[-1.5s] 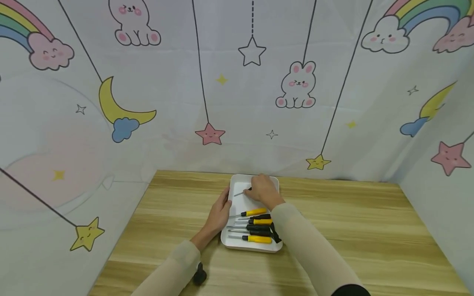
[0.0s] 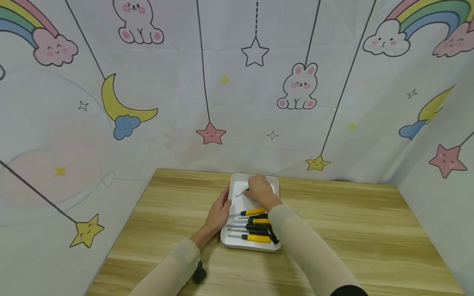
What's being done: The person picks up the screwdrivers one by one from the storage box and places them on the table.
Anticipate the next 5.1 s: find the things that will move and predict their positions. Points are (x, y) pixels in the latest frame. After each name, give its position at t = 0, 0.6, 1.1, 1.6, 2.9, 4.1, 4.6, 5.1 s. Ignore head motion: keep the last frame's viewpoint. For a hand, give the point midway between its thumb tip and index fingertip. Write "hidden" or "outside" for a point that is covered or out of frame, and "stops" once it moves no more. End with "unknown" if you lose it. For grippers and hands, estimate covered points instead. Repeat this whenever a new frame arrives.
small black screwdriver: (245, 191) (246, 192) (250, 187) (255, 184) (269, 184) (295, 193) (298, 205) (300, 214)
right hand: (244, 190) (244, 191) (247, 188) (251, 184) (264, 185) (288, 193) (293, 205) (296, 213)

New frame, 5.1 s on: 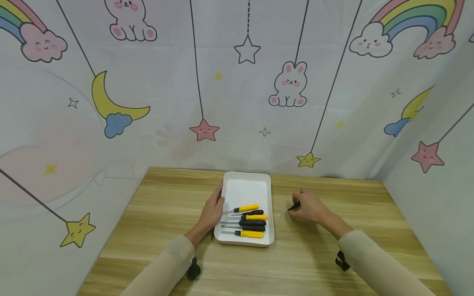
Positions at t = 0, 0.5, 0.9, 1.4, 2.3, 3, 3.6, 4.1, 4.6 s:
right hand: (287, 208) (288, 213) (288, 215) (290, 215) (285, 214) (291, 215) (296, 216) (296, 220) (292, 226)

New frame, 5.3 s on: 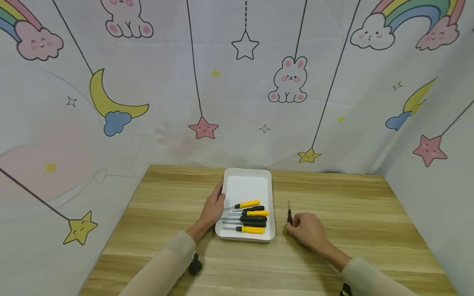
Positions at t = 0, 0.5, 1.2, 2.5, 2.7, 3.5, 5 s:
white storage tray: (247, 204) (247, 204) (247, 204) (247, 204) (247, 204) (246, 204) (238, 209)
right hand: (286, 226) (287, 224) (280, 214) (270, 210) (268, 211) (267, 200) (259, 197)

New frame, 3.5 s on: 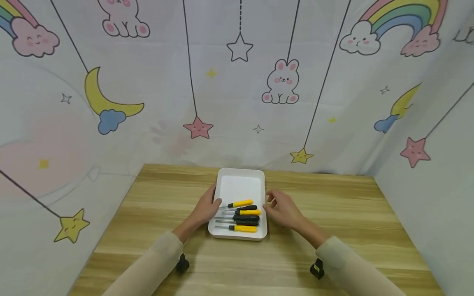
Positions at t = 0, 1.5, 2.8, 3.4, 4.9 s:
white storage tray: (239, 203) (231, 208) (224, 202) (228, 198) (226, 195)
left hand: (215, 188) (199, 203) (180, 194) (187, 188) (190, 179)
right hand: (260, 200) (252, 196) (258, 197) (260, 189) (249, 181)

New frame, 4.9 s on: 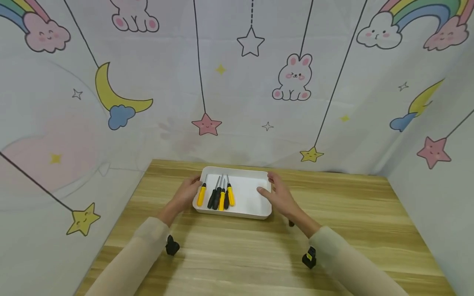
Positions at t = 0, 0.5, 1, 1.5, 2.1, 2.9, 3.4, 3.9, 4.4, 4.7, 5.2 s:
yellow-handled screwdriver: (230, 192) (230, 192) (230, 192) (230, 192) (229, 188) (228, 188) (240, 191) (249, 194) (251, 195) (254, 194) (257, 191)
right hand: (258, 180) (235, 186) (230, 189) (229, 191) (226, 193) (225, 193) (231, 193) (236, 195) (238, 195) (241, 194) (249, 193)

